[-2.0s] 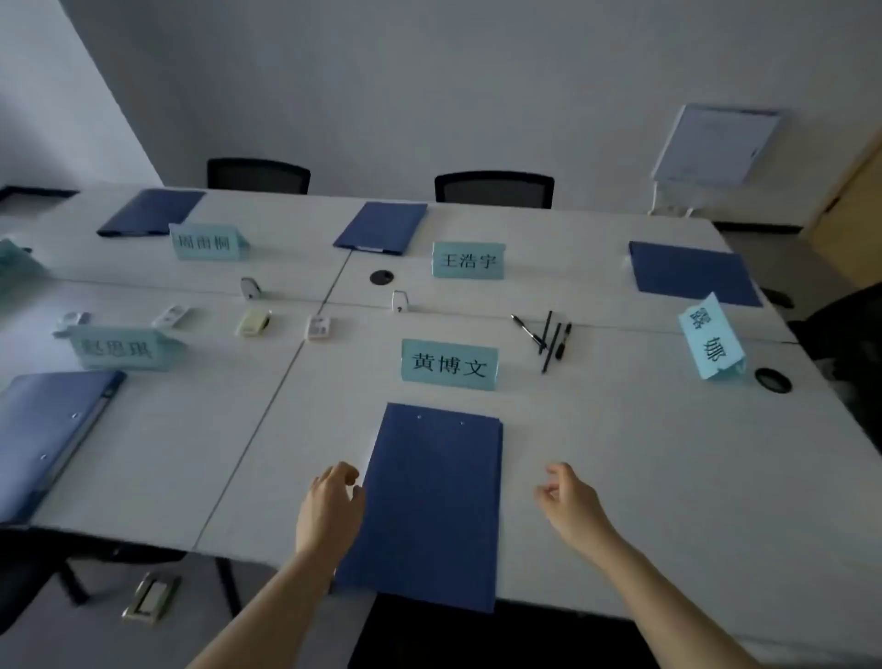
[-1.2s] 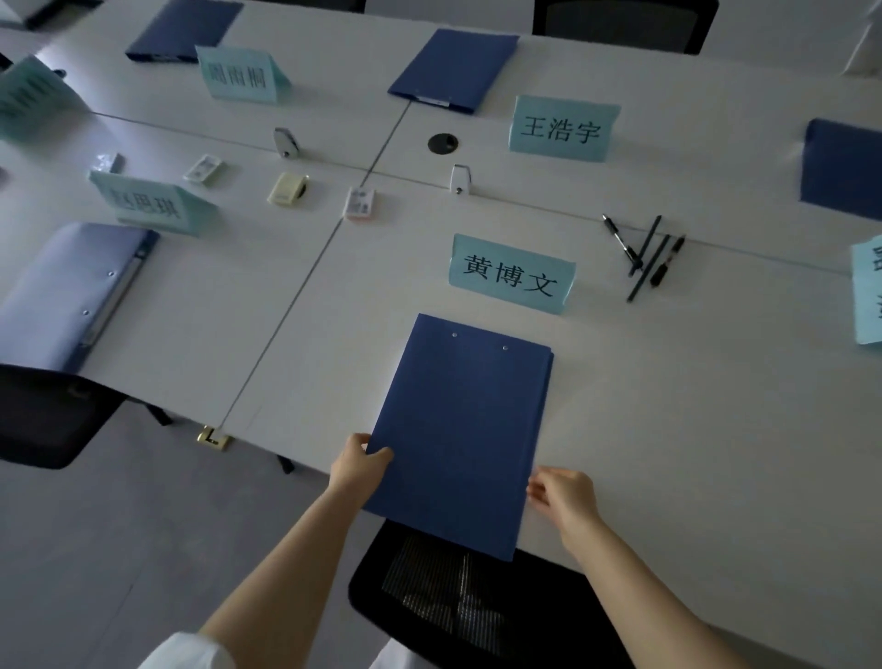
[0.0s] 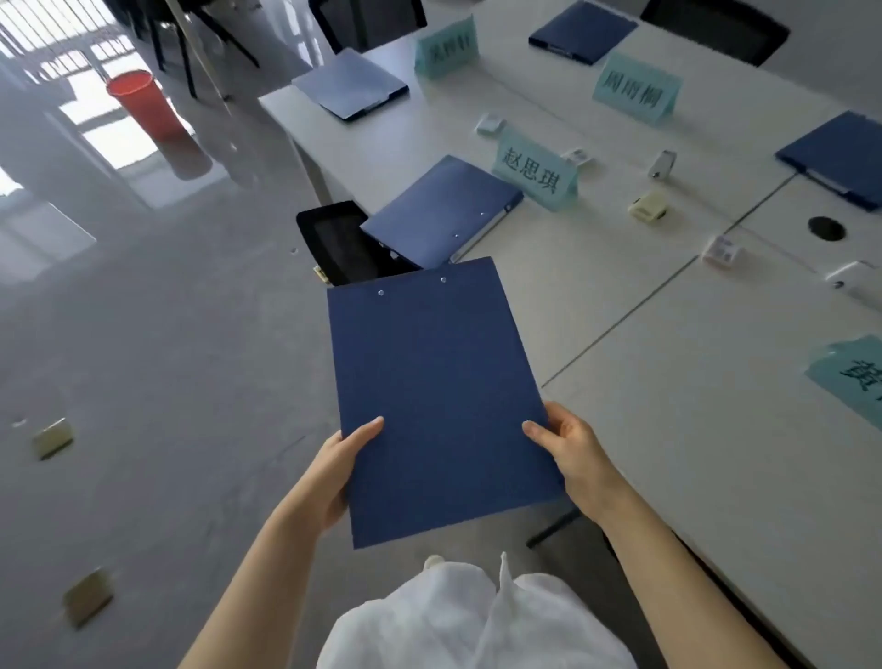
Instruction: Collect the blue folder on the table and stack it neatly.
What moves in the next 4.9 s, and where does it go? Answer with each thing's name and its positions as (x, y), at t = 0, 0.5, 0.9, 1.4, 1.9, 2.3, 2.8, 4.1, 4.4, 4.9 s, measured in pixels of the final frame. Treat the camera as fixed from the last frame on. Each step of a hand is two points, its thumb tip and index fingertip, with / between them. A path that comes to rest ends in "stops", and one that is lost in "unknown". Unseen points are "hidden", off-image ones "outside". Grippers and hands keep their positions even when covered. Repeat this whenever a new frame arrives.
blue folder: (434, 400) (321, 322) (278, 248) (263, 235) (237, 222) (212, 211) (82, 208) hidden hidden hidden
blue folder: (444, 211) (444, 211) (444, 211) (444, 210) (436, 204) (371, 146) (198, 184) (130, 93) (120, 61) (175, 36)
left hand: (387, 421)/(392, 422) (280, 336)/(289, 343) (251, 258)/(256, 268) (236, 238)/(240, 253) (205, 225)/(212, 238) (178, 215)/(190, 228) (96, 204)/(126, 222) (83, 84)/(98, 95) (68, 40)/(88, 55) (137, 10)/(150, 22)
right hand: (524, 423)/(512, 404) (408, 320)/(398, 325) (424, 254)/(437, 266) (470, 245)/(473, 279) (415, 247)/(423, 252) (344, 173)/(358, 189) (238, 201)/(238, 187) (155, 59)/(161, 73) (144, 37)/(151, 50) (217, 37)/(211, 47)

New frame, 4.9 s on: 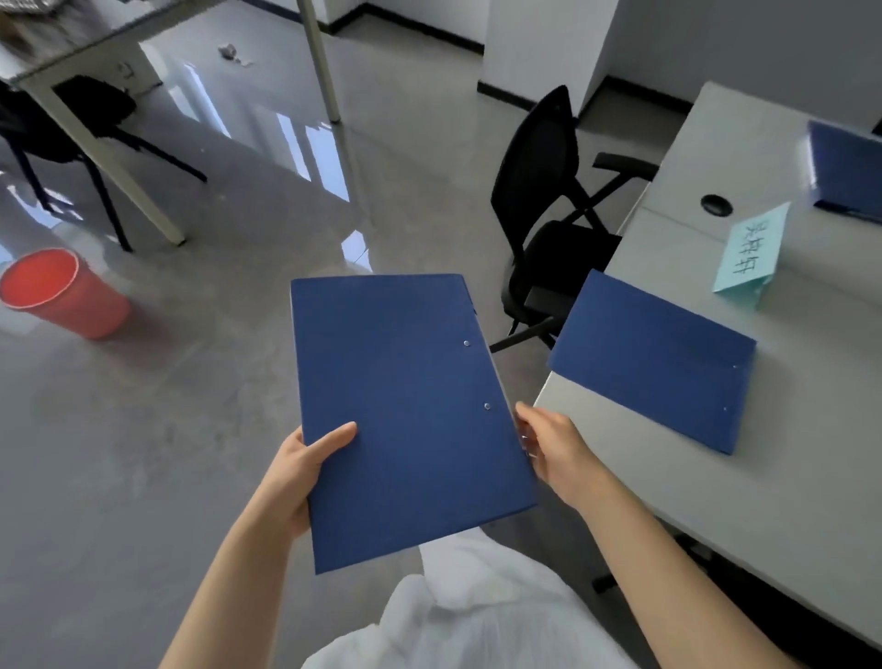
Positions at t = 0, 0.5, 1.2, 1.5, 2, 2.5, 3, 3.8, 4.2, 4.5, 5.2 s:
blue folder: (404, 414) (414, 267) (410, 211) (416, 209) (385, 182) (318, 89) (375, 4) hidden hidden hidden hidden
blue folder: (655, 359) (655, 359) (666, 352) (657, 332) (545, 168) (406, 136) (442, 61) (475, 7) (543, 2) outside outside
left hand: (357, 426)/(360, 418) (380, 262)/(383, 266) (382, 199)/(387, 205) (384, 194)/(390, 200) (360, 151)/(367, 167) (345, 91)/(350, 118) (390, 11)/(399, 40) outside outside outside outside
right hand: (515, 406)/(498, 423) (550, 348)/(534, 356) (591, 349)/(584, 350) (596, 325)/(598, 322) (511, 222)/(506, 207) (422, 160)/(420, 159) (483, 53)/(494, 94) outside outside outside outside

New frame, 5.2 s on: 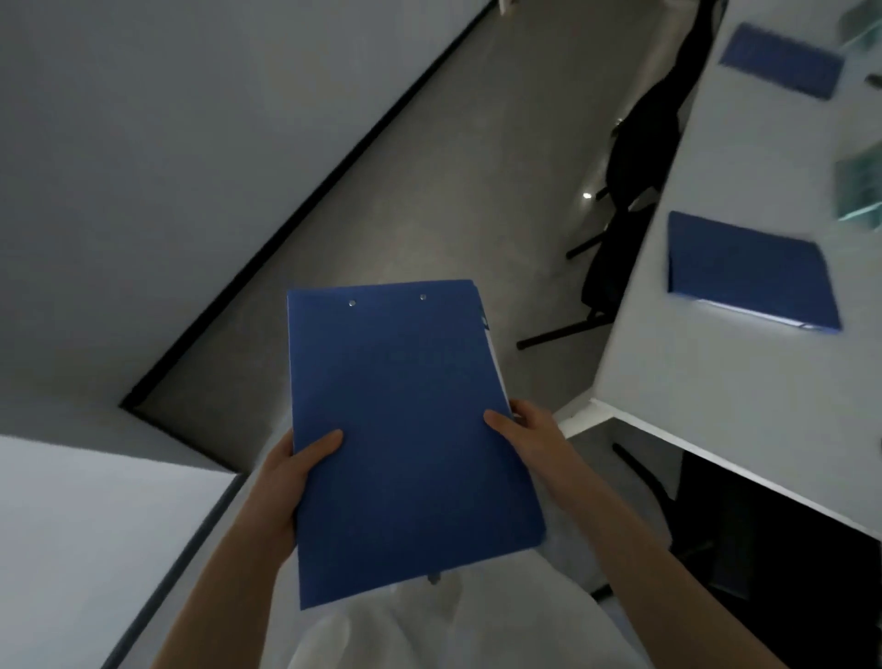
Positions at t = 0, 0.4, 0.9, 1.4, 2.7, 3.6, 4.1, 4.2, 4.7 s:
blue folder: (407, 435) (474, 298) (522, 165) (537, 119) (564, 116) outside hidden hidden hidden
blue folder: (751, 272) (751, 272) (748, 272) (716, 287) (707, 261) (557, 120) (534, 69) (535, 59) (587, 43)
left hand: (345, 431)/(343, 415) (436, 273)/(432, 268) (497, 140)/(490, 146) (523, 91)/(520, 99) (552, 83)/(546, 93) (542, 37)/(530, 71) (522, 2)/(515, 21) outside/(519, 4) outside
right hand: (485, 410)/(485, 410) (550, 299)/(540, 308) (648, 247)/(657, 255) (626, 265)/(647, 264) (674, 220)/(675, 234) (622, 106)/(618, 107) (591, 45)/(587, 48) (594, 36)/(589, 35) outside/(629, 23)

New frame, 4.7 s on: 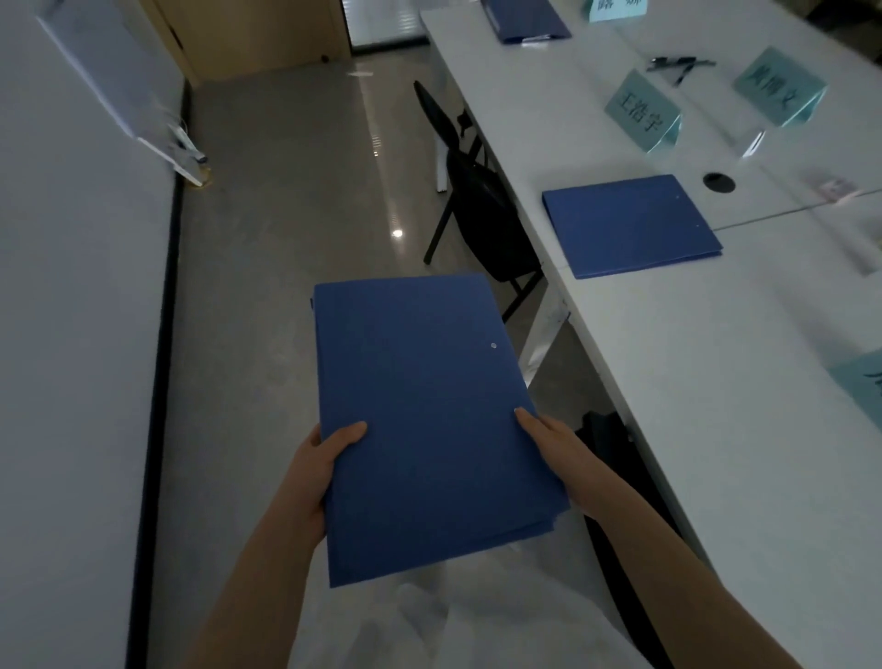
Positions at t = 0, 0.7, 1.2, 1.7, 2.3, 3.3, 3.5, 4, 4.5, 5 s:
blue folder: (430, 425) (415, 221) (419, 157) (434, 153) (441, 143) (342, 73) (316, 62) outside hidden hidden
blue folder: (628, 225) (628, 225) (611, 238) (602, 250) (591, 182) (419, 127) (396, 116) (343, 69) (339, 31) outside
left hand: (370, 425)/(364, 413) (375, 211)/(373, 223) (387, 139)/(389, 148) (410, 136)/(408, 141) (415, 123)/(414, 132) (355, 92)/(364, 119) (330, 81)/(344, 110) (271, 15)/(289, 41) outside outside
right hand: (512, 407)/(499, 421) (558, 264)/(573, 261) (540, 272)/(561, 263) (556, 269)/(555, 289) (568, 197)/(586, 188) (471, 130)/(467, 117) (442, 107)/(442, 107) (363, 19)/(369, 14) outside outside

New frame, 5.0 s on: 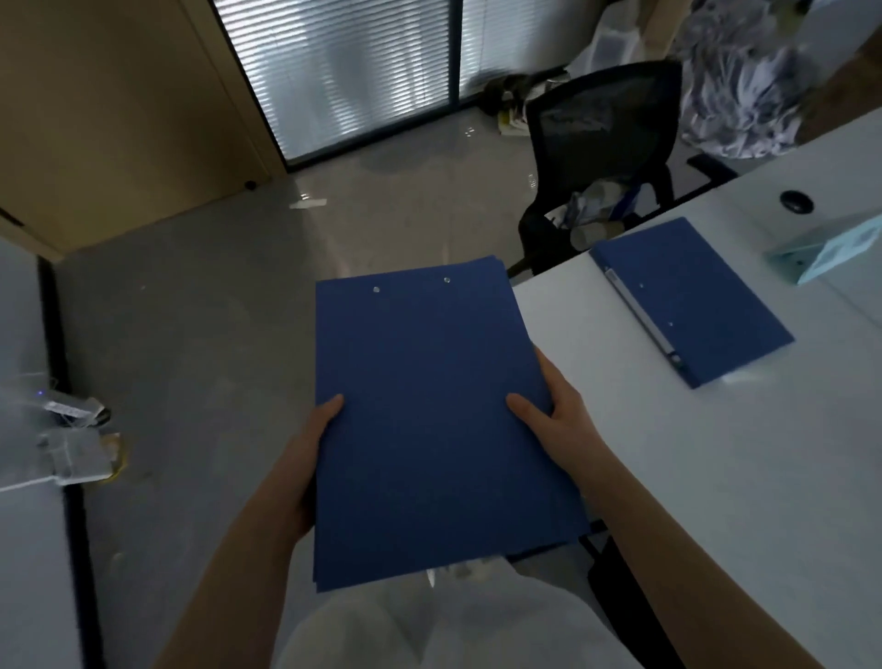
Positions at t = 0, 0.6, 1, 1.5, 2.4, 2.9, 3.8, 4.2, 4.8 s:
blue folder: (434, 421) (428, 244) (477, 175) (527, 123) (514, 88) (513, 74) (410, 33) (433, 16) hidden
blue folder: (690, 299) (690, 299) (690, 299) (679, 305) (663, 300) (681, 266) (492, 66) (503, 57) (579, 23)
left hand: (349, 397)/(370, 411) (377, 215)/(388, 227) (443, 145)/(452, 157) (501, 94)/(505, 105) (493, 59)/(500, 67) (493, 47)/(499, 59) outside/(471, 2) outside outside
right hand: (507, 390)/(520, 339) (508, 242)/(515, 232) (591, 240)/(581, 248) (577, 268)/(605, 251) (593, 239)/(571, 257) (603, 212)/(608, 208) (519, 82)/(533, 70) (558, 33)/(548, 49) outside

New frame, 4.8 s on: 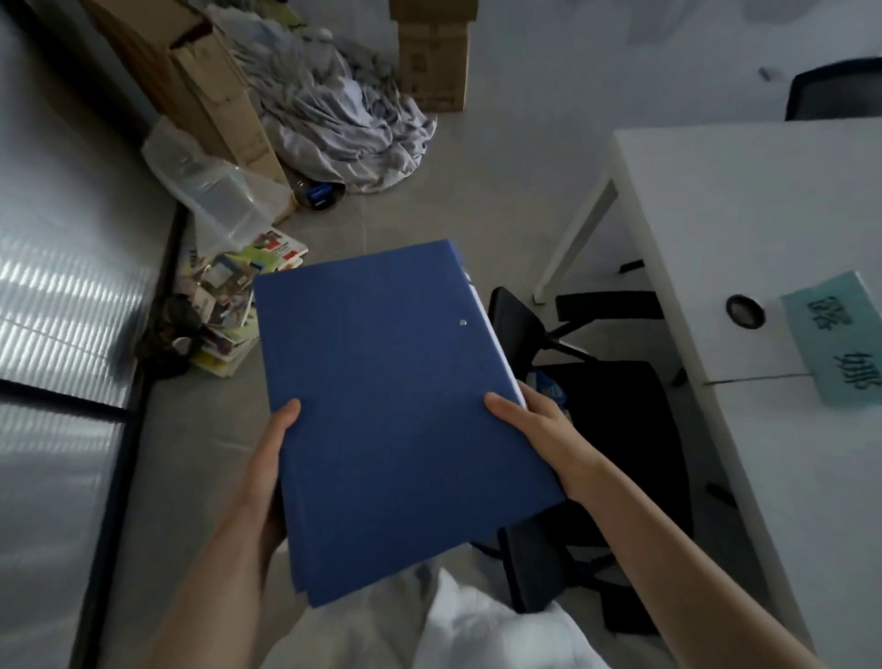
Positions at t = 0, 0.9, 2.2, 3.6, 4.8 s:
blue folder: (400, 417) (356, 181) outside (867, 3) (815, 56)
left hand: (303, 400)/(335, 406) (319, 159)/(334, 172) outside (841, 26)/(856, 48) (812, 96)/(827, 90)
right hand: (487, 395)/(480, 381) (419, 210)/(431, 212) outside/(581, 9) (794, 58)/(807, 85) (752, 98)/(765, 109)

